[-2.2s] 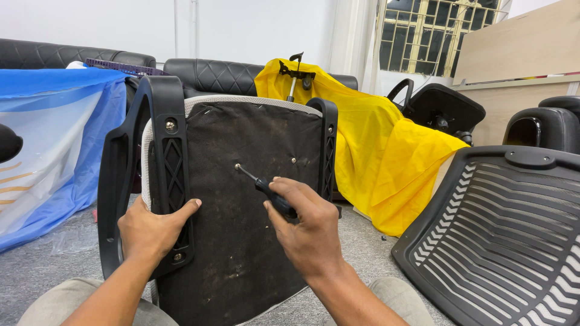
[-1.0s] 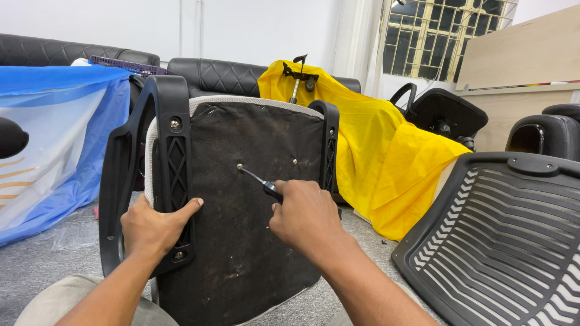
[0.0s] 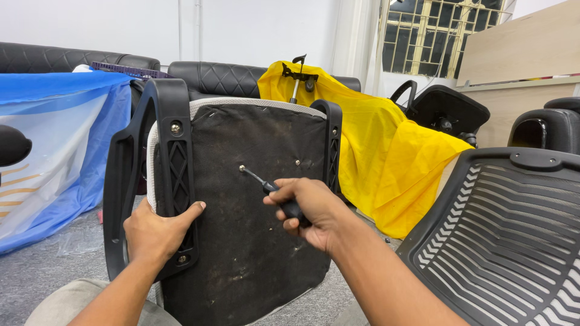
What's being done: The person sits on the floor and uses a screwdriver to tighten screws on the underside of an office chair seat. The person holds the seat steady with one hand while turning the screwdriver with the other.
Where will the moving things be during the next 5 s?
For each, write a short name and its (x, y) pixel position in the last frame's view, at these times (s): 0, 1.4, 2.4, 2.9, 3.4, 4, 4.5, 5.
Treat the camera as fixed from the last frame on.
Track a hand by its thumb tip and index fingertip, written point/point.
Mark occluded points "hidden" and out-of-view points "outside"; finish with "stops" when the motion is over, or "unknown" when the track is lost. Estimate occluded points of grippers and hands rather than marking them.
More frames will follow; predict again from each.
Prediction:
right hand: (276, 196)/(276, 184) (286, 198)/(284, 184) (277, 204)/(271, 200) (291, 208)/(278, 181) (286, 189)/(279, 198) (286, 191)/(279, 200) (288, 188)/(283, 197) (290, 189)/(283, 198)

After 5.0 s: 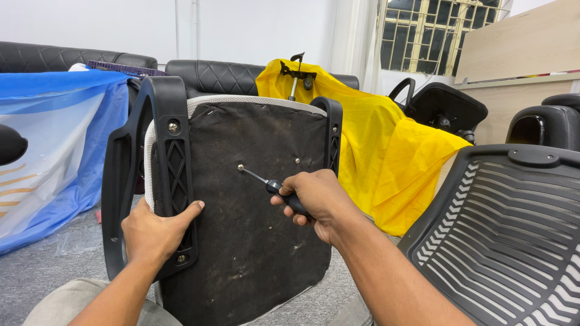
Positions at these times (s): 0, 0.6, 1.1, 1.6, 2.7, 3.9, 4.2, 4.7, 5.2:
black-handled screwdriver: (274, 187) (269, 176) (270, 179) (268, 178) (268, 181) (268, 177) (268, 176) (265, 178) (271, 172)
right hand: (288, 187)/(281, 196) (289, 193)/(271, 171) (276, 178)/(288, 174) (287, 188)/(274, 177) (274, 191)/(266, 176) (277, 195)/(269, 178) (274, 191)/(268, 174) (272, 196)/(271, 180) (273, 182)/(282, 165)

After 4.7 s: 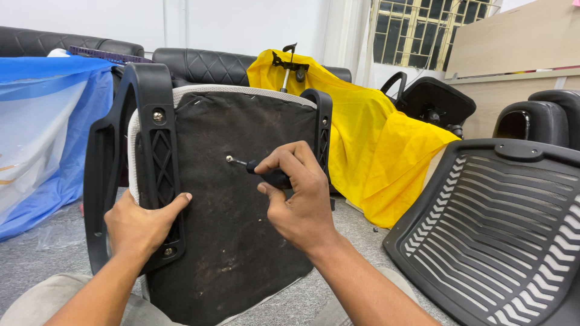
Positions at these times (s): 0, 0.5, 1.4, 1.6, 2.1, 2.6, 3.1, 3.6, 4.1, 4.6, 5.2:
black-handled screwdriver: (258, 169) (265, 164) (271, 162) (273, 161) (267, 171) (271, 169) (274, 173) (276, 174) (271, 178) (270, 171) (266, 172)
right hand: (265, 188)/(264, 171) (266, 173)/(275, 156) (265, 160)/(291, 159) (265, 153)/(293, 160) (258, 181)/(274, 166) (265, 172)/(285, 165) (268, 172)/(284, 162) (277, 179)/(289, 171) (275, 195)/(277, 173) (275, 182)/(282, 168) (270, 190)/(270, 168)

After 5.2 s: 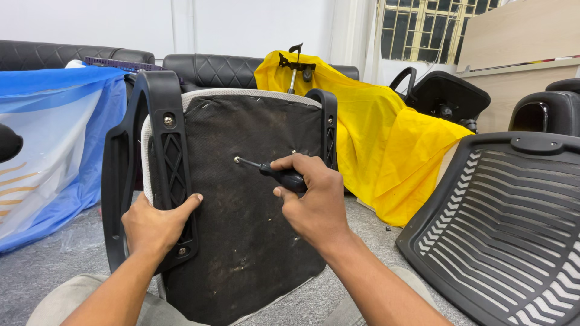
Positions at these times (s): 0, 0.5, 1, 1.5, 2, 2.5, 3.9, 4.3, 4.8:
black-handled screwdriver: (273, 172) (269, 174) (264, 172) (269, 174) (273, 202) (301, 243) (288, 221) (263, 212) (271, 205)
right hand: (277, 190)/(276, 168) (282, 189)/(267, 172) (281, 185)/(266, 180) (284, 189)/(270, 186) (285, 201)/(269, 194) (269, 190)/(275, 182) (251, 169)/(258, 166) (279, 178)/(284, 176) (320, 178)/(313, 198)

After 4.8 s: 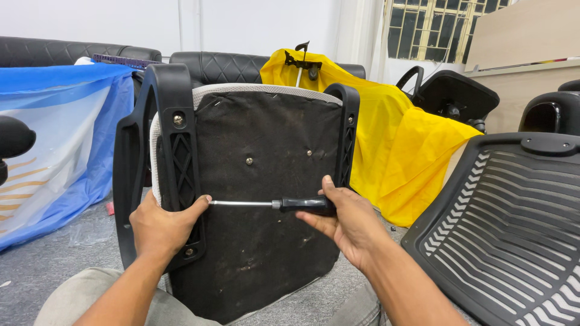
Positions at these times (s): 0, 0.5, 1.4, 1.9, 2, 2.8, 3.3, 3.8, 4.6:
black-handled screwdriver: (279, 205) (304, 169) (294, 170) (283, 174) (283, 173) (281, 170) (288, 167) (284, 165) (277, 169)
right hand: (330, 178)/(322, 198) (311, 172)/(324, 167) (300, 168)/(311, 171) (289, 184)/(287, 161) (291, 185)/(287, 166) (288, 189)/(289, 177) (292, 175)/(304, 160) (286, 178)/(295, 161) (285, 184)/(284, 170)

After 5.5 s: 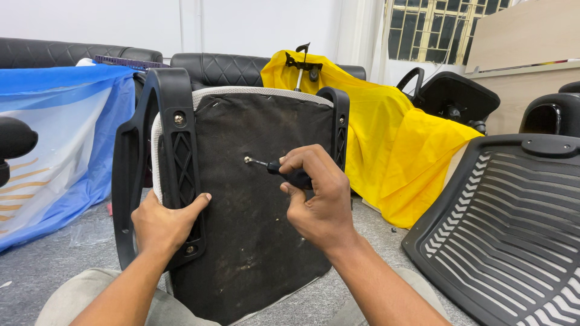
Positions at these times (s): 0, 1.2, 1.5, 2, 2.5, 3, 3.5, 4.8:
right hand: (283, 184)/(286, 169) (288, 182)/(290, 163) (278, 175)/(284, 160) (273, 179)/(288, 161) (284, 189)/(288, 168) (290, 186)/(291, 167) (282, 181)/(287, 166) (297, 191)/(274, 180)

